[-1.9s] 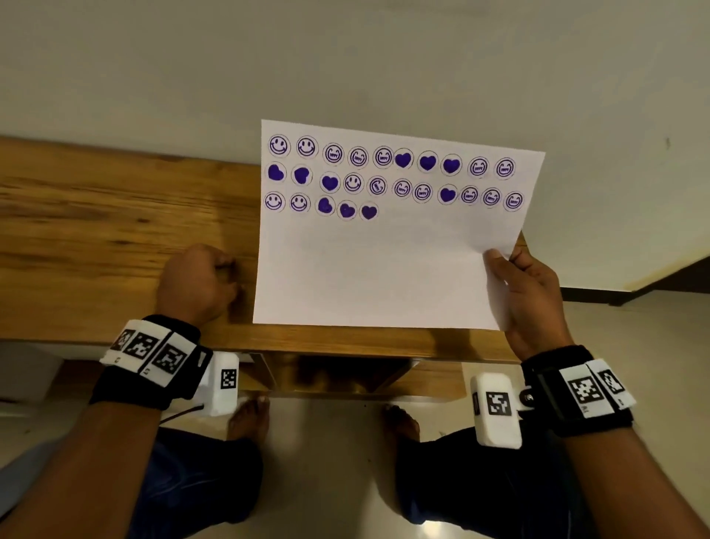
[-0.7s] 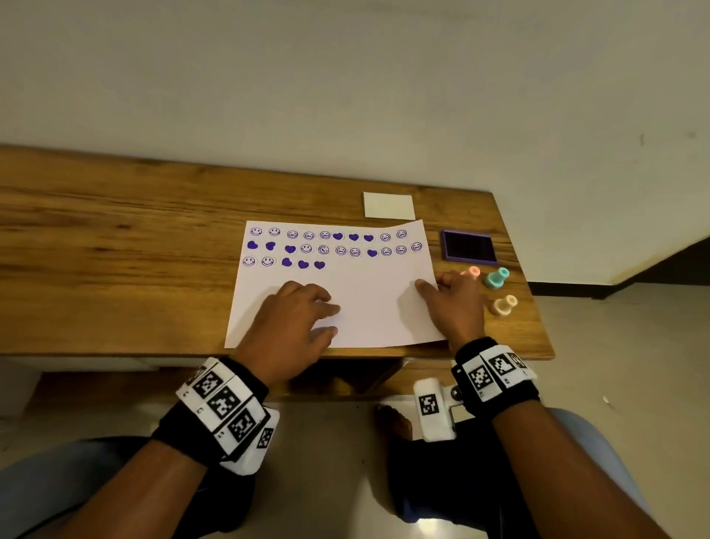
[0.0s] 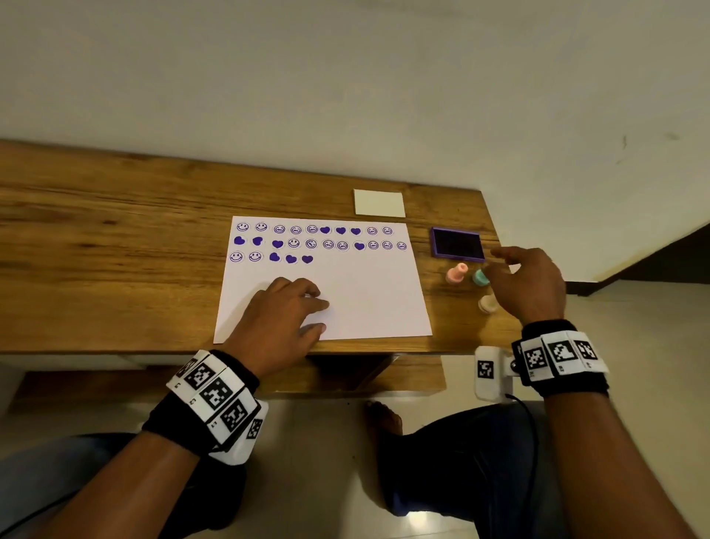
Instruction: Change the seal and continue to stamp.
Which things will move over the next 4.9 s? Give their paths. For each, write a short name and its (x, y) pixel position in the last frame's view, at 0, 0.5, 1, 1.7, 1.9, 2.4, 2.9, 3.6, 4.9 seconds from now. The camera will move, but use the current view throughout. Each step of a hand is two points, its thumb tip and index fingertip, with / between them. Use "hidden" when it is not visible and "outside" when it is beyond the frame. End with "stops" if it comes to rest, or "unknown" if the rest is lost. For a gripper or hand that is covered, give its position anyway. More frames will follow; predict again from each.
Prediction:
white paper sheet with purple stamps: (322, 276) (322, 276) (322, 276) (322, 276) (322, 276) (322, 276) (322, 276) (322, 276) (327, 301)
teal stamp: (481, 277) (454, 253) (347, 290) (407, 262) (409, 260) (434, 243) (456, 243) (454, 232) (355, 263)
teal and green stamp cap: (478, 279) (446, 254) (340, 290) (302, 270) (295, 269) (292, 260) (292, 260) (290, 259) (281, 280)
left hand: (327, 320)/(330, 297) (332, 306)/(332, 275) (342, 303)/(341, 276) (308, 277)/(304, 258) (303, 272)/(298, 252) (297, 266)/(291, 245) (298, 267)/(293, 245) (297, 266)/(293, 243) (290, 284)/(288, 272)
right hand: (486, 261)/(495, 249) (459, 249)/(461, 240) (356, 286)/(349, 278) (415, 265)/(399, 252) (421, 267)/(403, 249) (439, 246)/(438, 237) (454, 242)/(456, 238) (450, 231)/(454, 227) (349, 266)/(353, 257)

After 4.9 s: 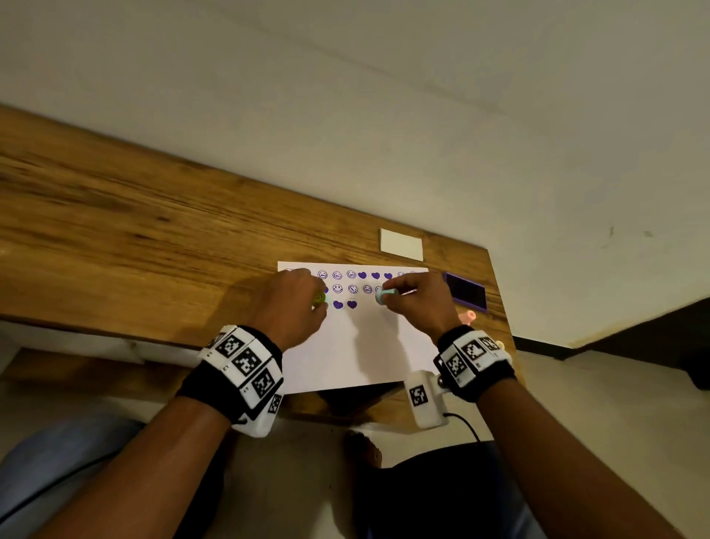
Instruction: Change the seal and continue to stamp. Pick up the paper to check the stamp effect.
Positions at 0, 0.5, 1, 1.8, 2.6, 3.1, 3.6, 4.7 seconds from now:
teal stamp: (386, 295) (373, 293) (370, 297) (417, 312) (397, 314) (386, 327) (462, 305) (502, 323)
teal and green stamp cap: (319, 299) (320, 299) (318, 304) (331, 316) (387, 311) (377, 325) (450, 304) (489, 327)
left hand: (327, 304)/(324, 292) (325, 300)/(324, 286) (324, 305)/(321, 288) (338, 319)/(337, 301) (388, 315)/(388, 295) (380, 332)/(383, 316) (367, 338)/(368, 313) (323, 316)/(320, 277)
right hand: (379, 296)/(383, 289) (367, 293)/(370, 288) (365, 299)/(367, 291) (414, 306)/(415, 307) (397, 312)/(394, 305) (387, 327)/(382, 320) (449, 302)/(461, 292) (424, 330)/(444, 337)

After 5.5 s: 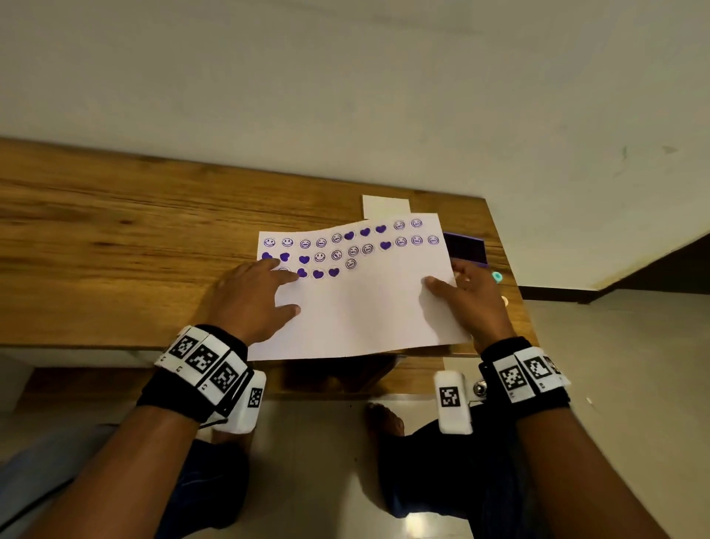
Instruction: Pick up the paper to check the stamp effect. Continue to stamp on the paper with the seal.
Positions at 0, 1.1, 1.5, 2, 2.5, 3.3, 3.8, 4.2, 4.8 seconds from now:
white paper sheet with purple stamps: (353, 287) (370, 248) (353, 266) (342, 280) (335, 283) stops
teal stamp: (497, 277) (497, 277) (497, 277) (497, 277) (497, 277) (382, 281) (369, 293) (457, 251) (456, 248)
teal and green stamp cap: (487, 284) (487, 284) (487, 284) (487, 284) (487, 284) (373, 284) (364, 294) (325, 263) (323, 273)
left hand: (301, 303)/(296, 266) (219, 295)/(212, 268) (223, 278)/(213, 258) (339, 317)/(341, 290) (340, 320)/(341, 293) (370, 306)/(364, 260) (368, 305)/(369, 277) (327, 272)/(323, 250) (329, 280)/(324, 256)
right hand: (429, 275)/(442, 262) (477, 254)/(468, 245) (445, 270)/(441, 264) (423, 277)/(430, 273) (498, 266)/(507, 254) (393, 280)/(385, 271) (380, 291)/(369, 281) (462, 252)/(459, 244) (456, 250)/(458, 243)

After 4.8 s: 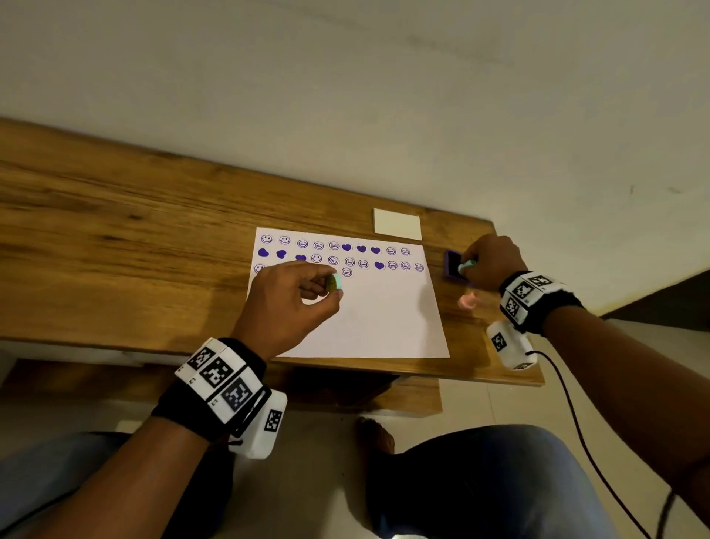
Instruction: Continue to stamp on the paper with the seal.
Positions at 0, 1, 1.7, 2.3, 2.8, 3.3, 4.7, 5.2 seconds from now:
white paper sheet with purple stamps: (344, 295) (344, 295) (342, 317) (338, 307) stops
teal stamp: (466, 267) (402, 282) (397, 304) (400, 298) (480, 256) (472, 267) (393, 283) (372, 282)
teal and green stamp cap: (335, 282) (316, 296) (323, 316) (319, 314) (322, 311) (320, 312) (326, 311) (326, 314)
left hand: (341, 290)/(337, 265) (318, 304)/(322, 282) (327, 323)/(331, 298) (324, 323)/(328, 300) (330, 319)/(334, 294) (327, 319)/(329, 295) (332, 318)/(336, 296) (333, 320)/(337, 301)
right hand: (465, 269)/(466, 262) (410, 284)/(403, 270) (406, 311)/(394, 288) (412, 300)/(411, 296) (475, 258)/(479, 253) (470, 270)/(471, 261) (393, 282)/(391, 277) (369, 279)/(368, 273)

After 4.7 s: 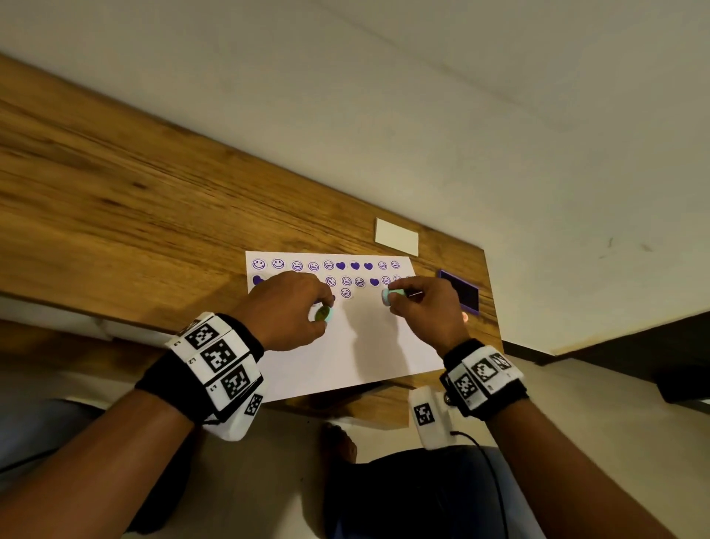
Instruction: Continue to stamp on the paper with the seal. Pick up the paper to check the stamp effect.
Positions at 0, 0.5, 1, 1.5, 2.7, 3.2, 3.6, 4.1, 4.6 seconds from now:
teal stamp: (392, 296) (371, 292) (365, 294) (361, 293) (382, 298) (378, 298) (379, 312) (451, 292) (483, 327)
teal and green stamp cap: (324, 313) (325, 317) (323, 321) (334, 317) (360, 293) (368, 295) (365, 311) (438, 291) (474, 328)
left hand: (328, 321)/(333, 300) (328, 323)/(334, 305) (325, 327)/(332, 308) (333, 327)/(341, 310) (365, 300)/(367, 281) (370, 304)/(377, 285) (365, 319)/(370, 299) (351, 318)/(348, 297) (334, 320)/(334, 296)
right hand: (389, 295)/(387, 290) (365, 289)/(364, 282) (361, 292)/(360, 284) (357, 292)/(362, 284) (387, 298)/(385, 291) (382, 300)/(379, 289) (377, 315)/(374, 302) (439, 292)/(449, 278) (479, 322)/(488, 309)

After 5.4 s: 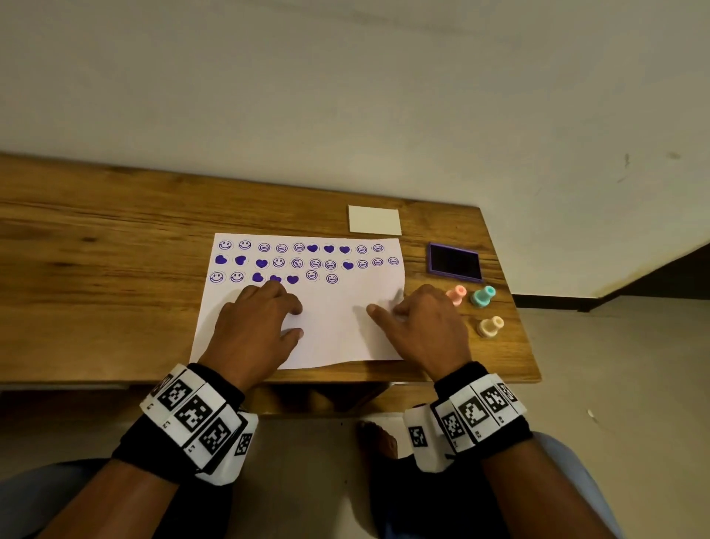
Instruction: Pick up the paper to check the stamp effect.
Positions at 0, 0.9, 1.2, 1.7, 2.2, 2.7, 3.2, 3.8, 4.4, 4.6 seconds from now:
white paper sheet with purple stamps: (307, 299) (329, 262) (340, 235) (316, 257) (315, 256) (305, 318) (302, 314) (306, 308) stops
left hand: (304, 326)/(301, 303) (271, 300)/(265, 282) (179, 281)/(177, 263) (170, 301)/(171, 285) (172, 302)/(170, 284) (170, 290)/(161, 269) (291, 311)/(291, 290) (307, 329)/(314, 294) (306, 327)/(313, 290) (312, 323)/(316, 289)
right hand: (369, 306)/(395, 317) (413, 274)/(413, 267) (427, 270)/(425, 254) (416, 281)/(407, 264) (413, 284)/(405, 266) (394, 297)/(405, 282) (391, 308)/(406, 278) (364, 332)/(368, 309) (364, 326)/(368, 305) (370, 314)/(373, 295)

